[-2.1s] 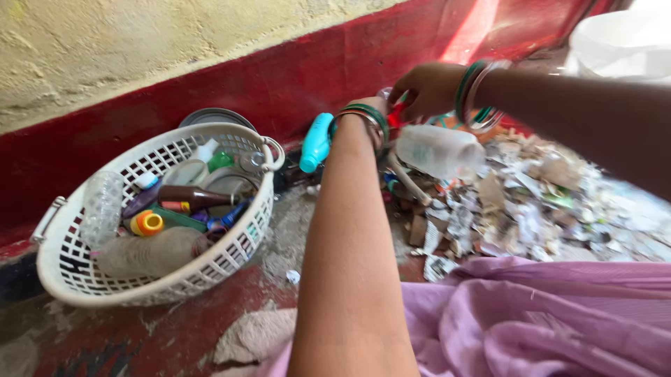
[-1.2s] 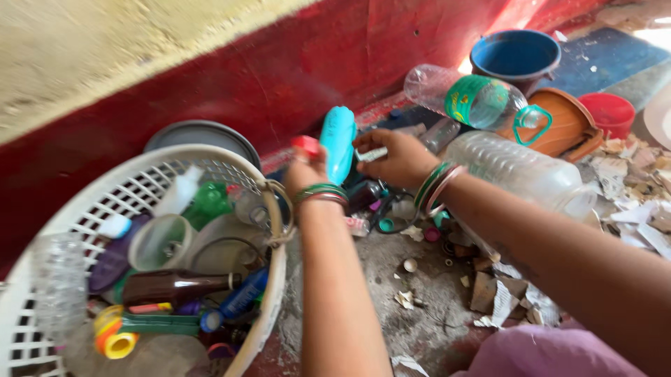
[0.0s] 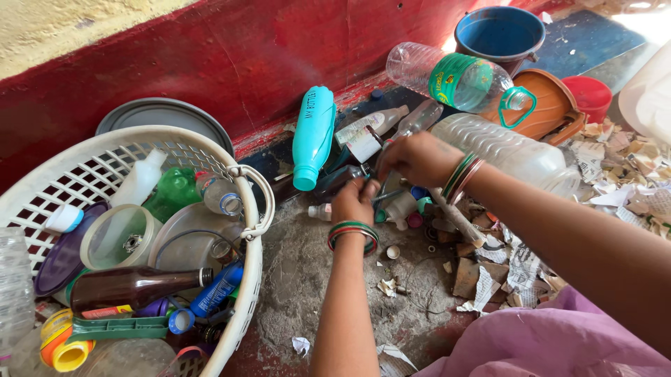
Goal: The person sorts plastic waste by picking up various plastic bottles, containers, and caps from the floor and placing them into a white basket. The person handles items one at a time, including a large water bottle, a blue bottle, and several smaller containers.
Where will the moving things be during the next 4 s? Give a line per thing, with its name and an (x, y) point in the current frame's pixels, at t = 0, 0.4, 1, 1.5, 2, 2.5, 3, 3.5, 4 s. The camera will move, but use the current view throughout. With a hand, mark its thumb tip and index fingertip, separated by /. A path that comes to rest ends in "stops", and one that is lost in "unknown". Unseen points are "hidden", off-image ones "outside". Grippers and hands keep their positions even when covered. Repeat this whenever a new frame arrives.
thin black ring: (380, 188) (290, 102) (211, 157) (157, 194) stops
small frosted plastic bottle: (402, 207) (402, 207) (402, 207) (402, 207) (361, 171) (331, 144) (171, 181) (164, 201) (164, 201)
left hand: (374, 185)/(375, 184) (275, 121)/(283, 119) (169, 188)/(177, 184) (378, 183)/(378, 184) (386, 198)/(384, 201) (328, 142)/(341, 144) (172, 199)/(193, 163) (321, 143)/(327, 139) (381, 222)/(380, 220)
right hand: (394, 171)/(383, 175) (356, 116)/(353, 89) (352, 129)/(347, 113) (392, 188)/(388, 177) (411, 223)/(393, 202) (347, 164)/(347, 129) (324, 157)/(325, 127) (355, 161)/(353, 148) (395, 231)/(384, 217)

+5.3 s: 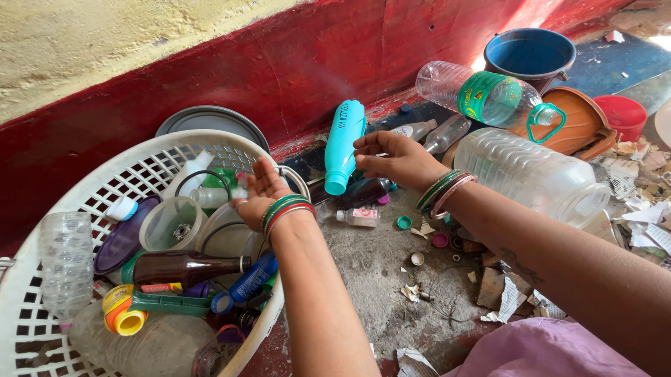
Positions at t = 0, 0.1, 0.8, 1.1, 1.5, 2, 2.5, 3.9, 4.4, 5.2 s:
tiny white cap: (239, 195) (259, 218) hidden hidden hidden hidden hidden hidden hidden hidden
cream bottle cap: (417, 259) (417, 259) (417, 259) (417, 259) (388, 212) (351, 152) (217, 231) stops
green bottle cap: (404, 222) (404, 222) (404, 222) (404, 222) (404, 222) (404, 222) (404, 222) (398, 228) (365, 175) (275, 218)
left hand: (237, 196)/(249, 175) (262, 178)/(277, 161) (392, 231)/(392, 230) (405, 252)/(396, 253) (406, 244)/(405, 247) (348, 150)/(357, 153) (260, 157)/(290, 148) (385, 219)/(392, 224) (353, 170)/(361, 164) (289, 161)/(309, 151)
right hand: (359, 160)/(355, 147) (365, 157)/(360, 147) (412, 242)/(402, 231) (416, 263)/(404, 244) (412, 248)/(403, 231) (379, 174)/(377, 140) (372, 174)/(368, 146) (400, 236)/(388, 221) (379, 176)/(371, 154) (376, 168)/(367, 148)

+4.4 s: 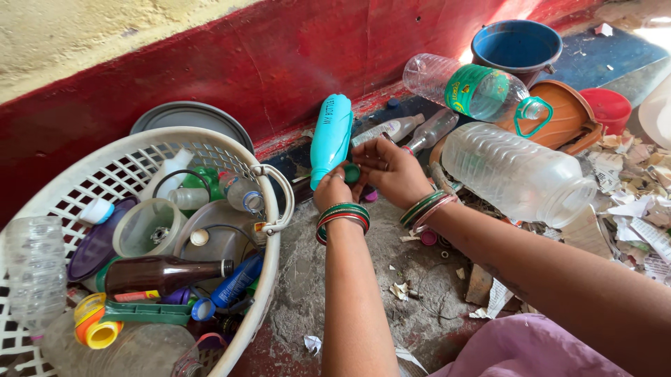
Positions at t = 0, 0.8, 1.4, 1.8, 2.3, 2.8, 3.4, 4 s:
green bottle cap: (351, 173) (259, 221) stops
small clear bottle with pink label: (347, 211) (347, 211) (347, 211) (346, 207) (377, 221) (371, 184) (287, 154) (196, 194)
left hand: (338, 167)/(347, 161) (271, 161)/(291, 150) (349, 222)/(350, 226) (356, 221)/(318, 198) (375, 240)/(360, 232) (376, 188)/(365, 183) (266, 150)/(293, 145) (284, 144)/(296, 145)
right hand: (365, 174)/(356, 152) (361, 166)/(351, 146) (387, 218)/(377, 203) (392, 222)/(378, 201) (392, 230)/(389, 195) (393, 176)/(388, 180) (340, 149)/(327, 158) (349, 157)/(339, 160)

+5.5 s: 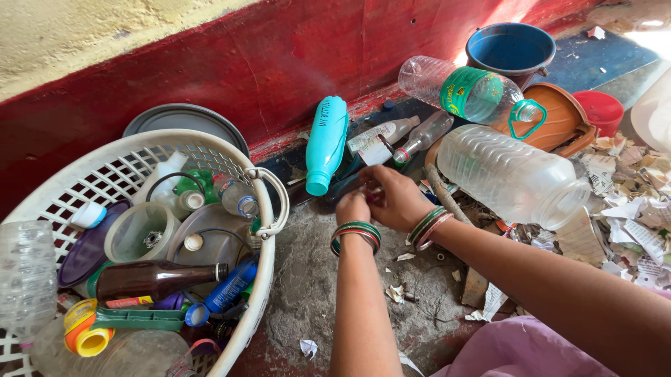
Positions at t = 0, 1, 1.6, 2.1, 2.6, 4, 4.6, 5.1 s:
turquoise water bottle: (326, 143) (326, 143) (326, 143) (334, 143) (352, 155) (135, 167) stops
left hand: (364, 186)/(372, 185) (329, 166)/(339, 170) (354, 180)/(334, 174) (342, 172)/(341, 174) (378, 196)/(374, 195) (279, 146)/(305, 136) (341, 208)/(342, 211) (347, 198)/(338, 200)
right hand: (365, 205)/(365, 175) (358, 192)/(355, 176) (392, 244)/(384, 222) (378, 207)/(380, 197) (380, 184)/(378, 193) (370, 179)/(361, 176) (394, 200)/(391, 197) (391, 196)/(392, 187)

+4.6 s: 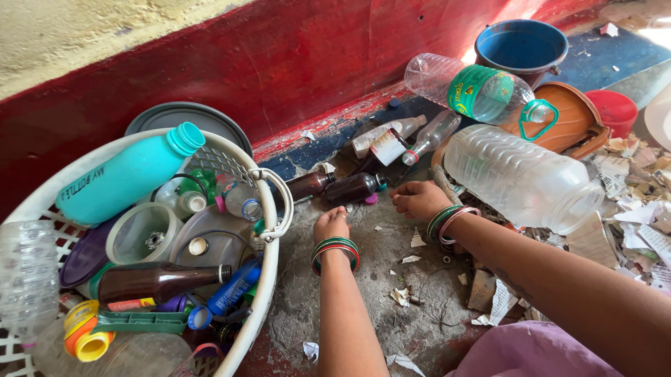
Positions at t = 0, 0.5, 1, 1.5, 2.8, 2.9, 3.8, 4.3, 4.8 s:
dark brown unlabelled bottle: (352, 188) (352, 188) (355, 170) (365, 181) (209, 168) stops
brown bottle with green and white label: (305, 186) (305, 186) (305, 186) (305, 186) (305, 186) (305, 186) (306, 176) (326, 196) (363, 172)
left hand: (343, 207)/(344, 209) (348, 196)/(340, 198) (343, 184)/(326, 190) (341, 177)/(340, 180) (322, 162)/(303, 158) (333, 172)/(328, 167) (322, 177)/(282, 162) (327, 210)/(304, 185) (368, 189)/(347, 155)
right hand: (396, 199)/(393, 196) (393, 194)/(395, 186) (384, 191)/(389, 169) (394, 172)/(396, 175) (372, 167)/(369, 166) (375, 169)/(370, 168) (362, 179)/(359, 172) (369, 177)/(367, 172) (381, 153)/(378, 154)

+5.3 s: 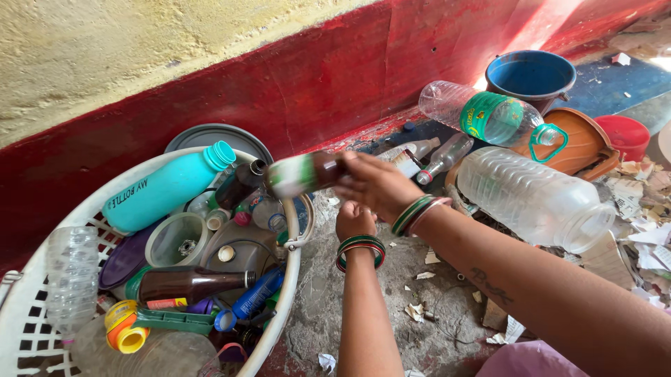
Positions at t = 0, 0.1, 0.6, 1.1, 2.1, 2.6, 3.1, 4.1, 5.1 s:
brown bottle with green and white label: (304, 174) (268, 215) (244, 248) stops
brown bottle with white and yellow label: (405, 164) (405, 164) (405, 164) (405, 164) (399, 167) (396, 165) (372, 158) (124, 240) (124, 240)
left hand: (365, 208)/(365, 206) (360, 198)/(352, 194) (365, 212)/(367, 209) (370, 213)/(365, 208) (371, 192)/(355, 187) (376, 175)/(357, 174) (360, 171)/(367, 190) (332, 185)/(344, 191) (383, 219)/(373, 228)
right hand: (353, 158)/(343, 158) (341, 168)/(333, 166) (405, 191)/(402, 190) (416, 187)/(414, 186) (413, 173)/(422, 153) (416, 158)/(427, 147) (396, 164)/(404, 152) (396, 173)/(401, 165) (397, 234)/(397, 207)

